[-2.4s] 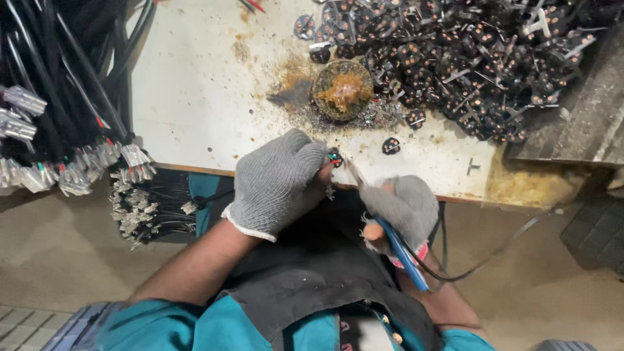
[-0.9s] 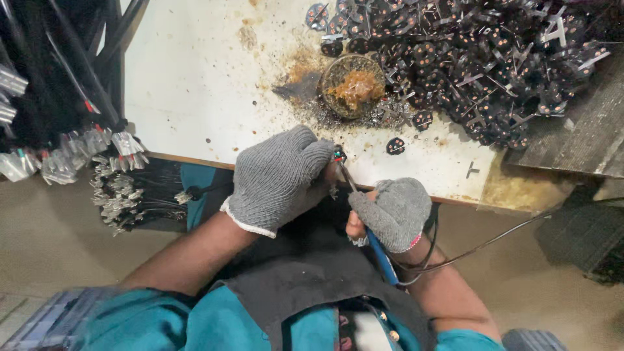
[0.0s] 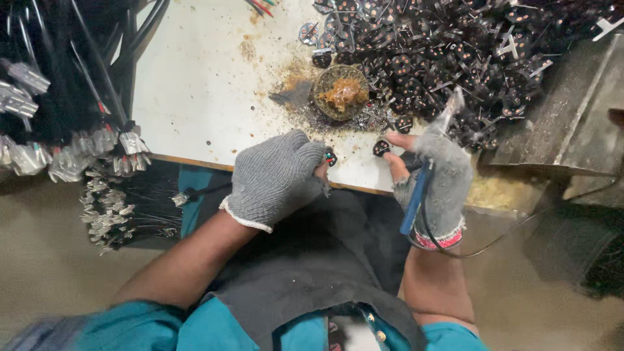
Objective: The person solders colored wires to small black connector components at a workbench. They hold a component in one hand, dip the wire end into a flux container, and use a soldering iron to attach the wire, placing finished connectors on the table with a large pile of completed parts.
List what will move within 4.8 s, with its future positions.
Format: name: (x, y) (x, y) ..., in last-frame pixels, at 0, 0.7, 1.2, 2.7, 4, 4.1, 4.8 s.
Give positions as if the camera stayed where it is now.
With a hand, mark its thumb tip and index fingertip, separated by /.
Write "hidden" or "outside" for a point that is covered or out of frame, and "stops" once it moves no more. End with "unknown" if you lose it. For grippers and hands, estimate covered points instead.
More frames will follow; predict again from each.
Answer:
blue-handled soldering iron: (429, 168) (436, 157) (373, 178) (365, 186) (420, 219) (412, 221) (391, 235)
small round black connector: (381, 148) (398, 134) (350, 156) hidden (338, 163) stops
black cable with colored wires: hidden hidden hidden hidden (300, 215) (297, 211) (323, 196)
left hand: (325, 163)/(319, 158) (324, 165)/(318, 158) (321, 165)/(315, 163) (415, 39)/(450, 6) (263, 249)/(268, 225) (252, 240)/(263, 215) (320, 210)/(321, 191)
right hand: (389, 156)/(409, 146) (403, 132)/(434, 120) (352, 163)/(358, 153) (350, 155)/(347, 143) (360, 212)/(362, 199) (358, 221)/(361, 206) (342, 210)/(345, 201)

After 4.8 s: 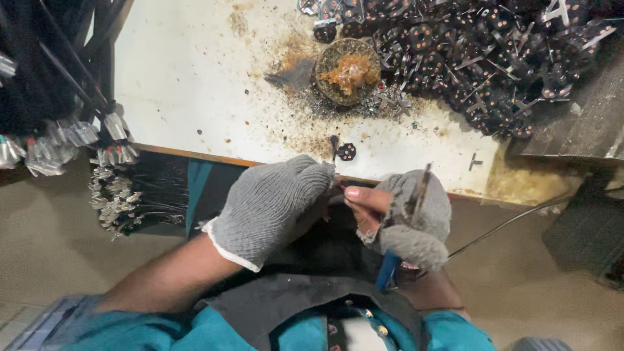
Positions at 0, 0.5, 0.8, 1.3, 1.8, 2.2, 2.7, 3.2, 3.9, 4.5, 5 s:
blue-handled soldering iron: (405, 232) (417, 198) (409, 198) (409, 183) (384, 178) (388, 218) (382, 228) (370, 239) (375, 235) (380, 231) (416, 195)
black cable with colored wires: (330, 188) (328, 186) (325, 185) (280, 110) (286, 102) (320, 172) (327, 173) (329, 174) (332, 172) stops
left hand: (326, 203)/(327, 183) (333, 202)/(326, 186) (320, 200)/(316, 183) (313, 114)/(289, 112) (315, 106)/(292, 104) (324, 182)/(318, 164) (323, 183)/(324, 163) (328, 190)/(326, 160) (330, 179)/(328, 159) (331, 178)/(328, 159) (332, 181)/(332, 155)
right hand: (351, 204)/(354, 194) (358, 195)/(361, 185) (350, 186)/(353, 181) (367, 160)/(372, 157) (343, 164)/(359, 167) (361, 228)/(378, 192) (360, 224)/(369, 210) (359, 220)/(361, 237) (362, 217)/(372, 237) (366, 212)/(380, 231) (381, 189)/(387, 192)

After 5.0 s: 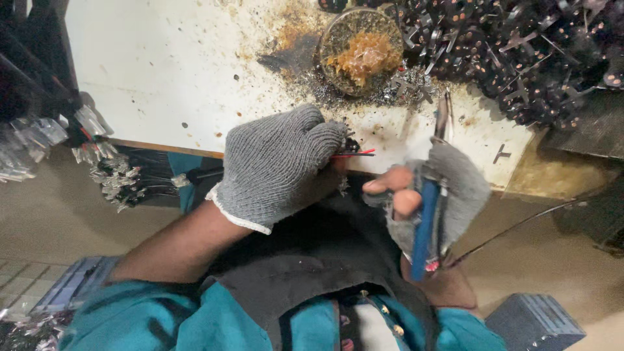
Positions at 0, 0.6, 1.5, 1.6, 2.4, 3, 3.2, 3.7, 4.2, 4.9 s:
blue-handled soldering iron: (431, 185) (424, 169) (437, 206) (432, 205) (428, 186) (461, 176) (455, 180) (447, 175) (433, 199) (392, 169)
small round black connector: (350, 146) (347, 145) (338, 128) (334, 123) (328, 119) outside outside outside (369, 170) (340, 139)
black cable with colored wires: (338, 155) (340, 159) (339, 171) (345, 173) (344, 182) (289, 79) (285, 80) (290, 78) (333, 201) (323, 155)
left hand: (338, 170)/(339, 142) (338, 168)/(330, 150) (336, 186)/(345, 167) (340, 184)/(349, 167) (350, 191)/(340, 181) (319, 82)/(297, 85) (321, 82)/(298, 85) (320, 77)/(297, 79) (347, 224)/(335, 208) (324, 171)/(323, 146)
right hand: (392, 178)/(399, 180) (361, 174)/(389, 148) (367, 190)/(371, 183) (368, 183)/(372, 177) (359, 176)/(364, 170) (389, 149)/(403, 142) (387, 157)/(398, 148) (382, 147)/(392, 143) (363, 169)/(378, 154) (345, 155)/(360, 134)

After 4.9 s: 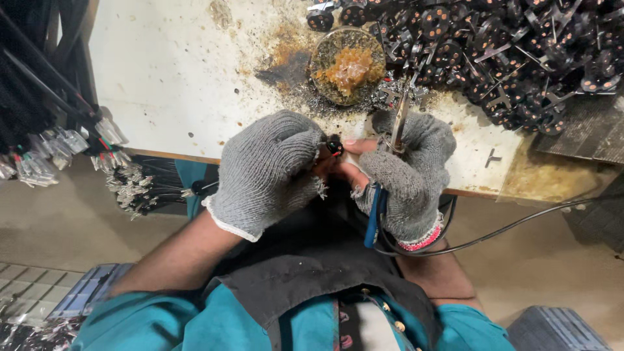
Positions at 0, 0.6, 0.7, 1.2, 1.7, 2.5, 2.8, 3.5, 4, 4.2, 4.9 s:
blue-handled soldering iron: (386, 174) (393, 184) (389, 206) (374, 216) (375, 213) (376, 214) (376, 214) (471, 120) (448, 174) (447, 181) (408, 177)
black cable with colored wires: (320, 161) (323, 160) (323, 159) (210, 184) stops
small round black connector: hidden hidden hidden hidden hidden hidden hidden (410, 85) (384, 130) (382, 137) (391, 163)
left hand: (322, 176)/(319, 152) (328, 156)/(324, 146) (326, 156)/(322, 146) (330, 162)/(329, 143) (332, 161)/(327, 141) (332, 157)/(329, 143) (330, 163)/(328, 143) (331, 149)/(331, 142) (334, 148)/(332, 137) stops
right hand: (342, 161)/(355, 141) (352, 196)/(364, 158) (358, 216)/(370, 175) (358, 204)/(356, 196) (357, 207)/(357, 193) (355, 208)/(354, 200) (359, 203)/(363, 194) (416, 91)/(472, 79) (403, 136)/(423, 136) (401, 141)/(417, 149) (374, 154)/(379, 148)

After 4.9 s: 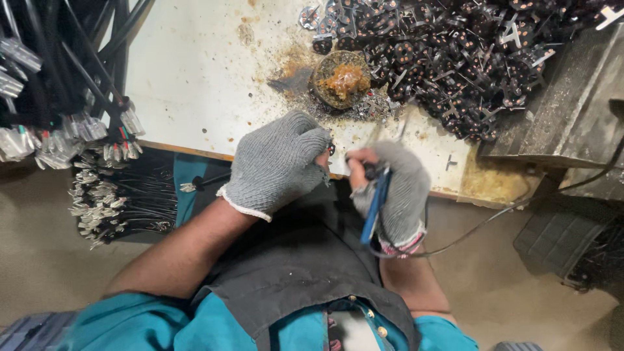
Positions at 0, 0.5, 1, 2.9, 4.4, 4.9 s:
blue-handled soldering iron: (384, 180) (365, 161) (372, 168) (370, 162) (368, 184) (400, 211)
small round black connector: (370, 170) (347, 138) (343, 140) hidden (337, 139) (341, 139)
right hand: (355, 163)/(360, 157) (331, 151)/(347, 153) (339, 145)/(347, 146) (357, 149)/(358, 134) (330, 158)/(348, 144) (349, 200)/(346, 193)

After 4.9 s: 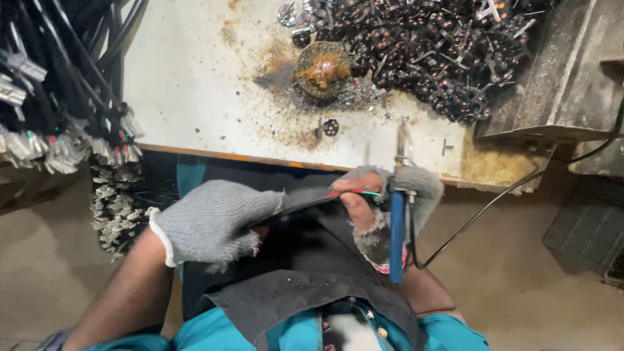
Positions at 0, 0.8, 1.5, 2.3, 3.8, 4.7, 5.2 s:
blue-handled soldering iron: (399, 200) (406, 205) (395, 198) (391, 177) (393, 177) (353, 201) (364, 199)
black cable with colored wires: (293, 208) (322, 196) (310, 198) (293, 171) (311, 142) (315, 148) (316, 146)
left hand: (268, 241)/(284, 203) (321, 204)/(317, 195) (325, 203)/(321, 193) (314, 162)/(301, 158) (313, 148)/(310, 142) (309, 155)/(306, 141) (313, 151)/(307, 140)
right hand: (346, 193)/(344, 186) (349, 201)/(355, 195) (338, 191)/(343, 187) (340, 162)/(353, 159) (374, 192)/(381, 144) (340, 181)/(346, 204) (349, 190)/(353, 175)

